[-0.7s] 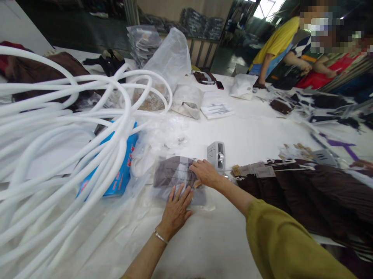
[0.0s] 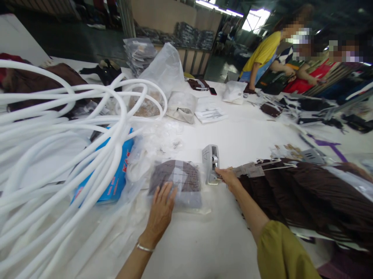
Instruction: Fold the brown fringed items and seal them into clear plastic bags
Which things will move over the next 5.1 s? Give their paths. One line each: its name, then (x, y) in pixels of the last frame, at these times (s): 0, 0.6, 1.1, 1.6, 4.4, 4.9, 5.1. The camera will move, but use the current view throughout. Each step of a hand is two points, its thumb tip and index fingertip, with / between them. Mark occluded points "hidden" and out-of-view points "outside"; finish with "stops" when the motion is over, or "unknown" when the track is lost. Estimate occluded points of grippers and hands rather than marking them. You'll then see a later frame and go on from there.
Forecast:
bagged brown fringed item: (176, 184) (178, 187) (174, 185) (180, 188) (174, 132) stops
brown fringed item with tag: hidden hidden hidden hidden (340, 204) (312, 192) (315, 190)
left hand: (169, 200)/(176, 189) (152, 193)/(150, 195) (154, 193)/(149, 189) (154, 194)/(151, 191) unknown
right hand: (218, 164)/(219, 170) (219, 181)/(222, 185) (177, 202)/(170, 185) (158, 192)/(155, 188) unknown

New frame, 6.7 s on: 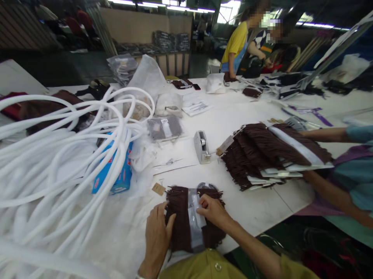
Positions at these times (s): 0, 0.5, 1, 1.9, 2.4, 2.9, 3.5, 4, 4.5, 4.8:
brown fringed item with tag: (194, 219) (195, 220) (194, 219) (191, 222) (193, 226) (192, 199) (189, 200) (196, 197) (193, 200) (192, 201)
left hand: (175, 213)/(170, 205) (197, 217)/(194, 226) (194, 220)/(193, 229) (167, 203)/(164, 203) (172, 212)/(172, 206) (161, 185)/(160, 180) (175, 188)/(177, 181) (179, 187)/(182, 182) (181, 189)/(177, 192) (182, 188)/(182, 191)

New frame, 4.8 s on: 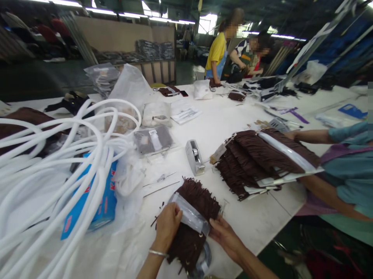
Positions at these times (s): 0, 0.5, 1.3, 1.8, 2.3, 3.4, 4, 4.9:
brown fringed item with tag: (189, 221) (188, 225) (183, 233) (180, 234) (180, 234) (184, 234) (183, 224) (185, 223)
left hand: (177, 210)/(177, 213) (176, 207)/(176, 208) (182, 208)/(176, 195) (179, 215)/(180, 212) (174, 223)/(174, 214) (167, 265)/(173, 262) (179, 272)/(171, 246) (181, 243)/(173, 239)
right hand: (213, 218)/(210, 214) (204, 237)/(201, 229) (222, 202)/(218, 204) (201, 230)/(201, 208) (198, 223)/(195, 214) outside/(174, 257) (183, 275)/(173, 238) (184, 231)/(177, 232)

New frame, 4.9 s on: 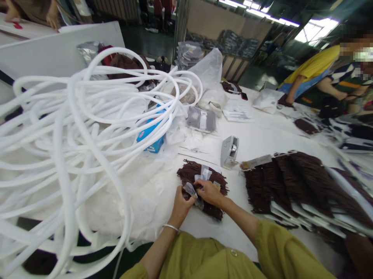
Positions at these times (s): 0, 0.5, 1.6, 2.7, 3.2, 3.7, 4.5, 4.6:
left hand: (194, 195)/(188, 189) (190, 186)/(188, 181) (184, 200)/(181, 181) (193, 163)/(193, 160) unknown
right hand: (200, 191)/(194, 188) (196, 194)/(192, 183) (189, 202)/(189, 195) (206, 173)/(207, 163) unknown

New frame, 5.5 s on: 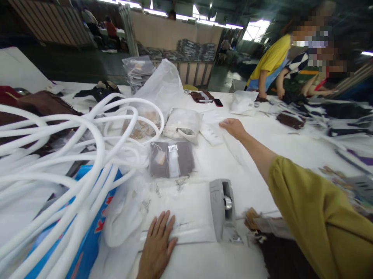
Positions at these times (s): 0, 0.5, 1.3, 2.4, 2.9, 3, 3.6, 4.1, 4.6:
clear plastic bag with barcode: (213, 128) outside outside outside outside outside outside outside outside
left hand: (172, 232)/(175, 216) outside/(171, 255) outside outside outside outside outside outside outside
right hand: (220, 123)/(222, 126) outside outside unknown

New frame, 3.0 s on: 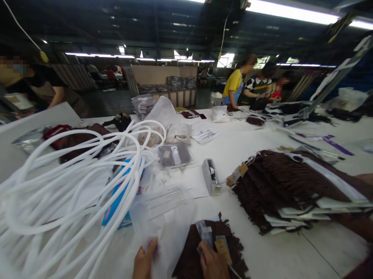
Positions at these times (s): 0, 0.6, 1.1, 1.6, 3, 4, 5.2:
brown fringed item with tag: (210, 250) (211, 264) (215, 262) (213, 270) (203, 260) stops
clear plastic bag with barcode: (164, 219) (167, 229) (186, 232) (182, 230) (210, 201) (201, 230) (190, 193)
left hand: (154, 238)/(154, 239) (164, 249)/(163, 245) (189, 251)/(191, 244) (176, 249)/(182, 244) (206, 258)/(208, 256) outside/(181, 256) (164, 206)/(165, 203)
right hand: (204, 255)/(198, 251) (215, 244)/(212, 244) (212, 258)/(212, 260) (228, 252)/(230, 249) (188, 246)/(193, 245) (197, 262)/(195, 259) (220, 202)/(224, 202)

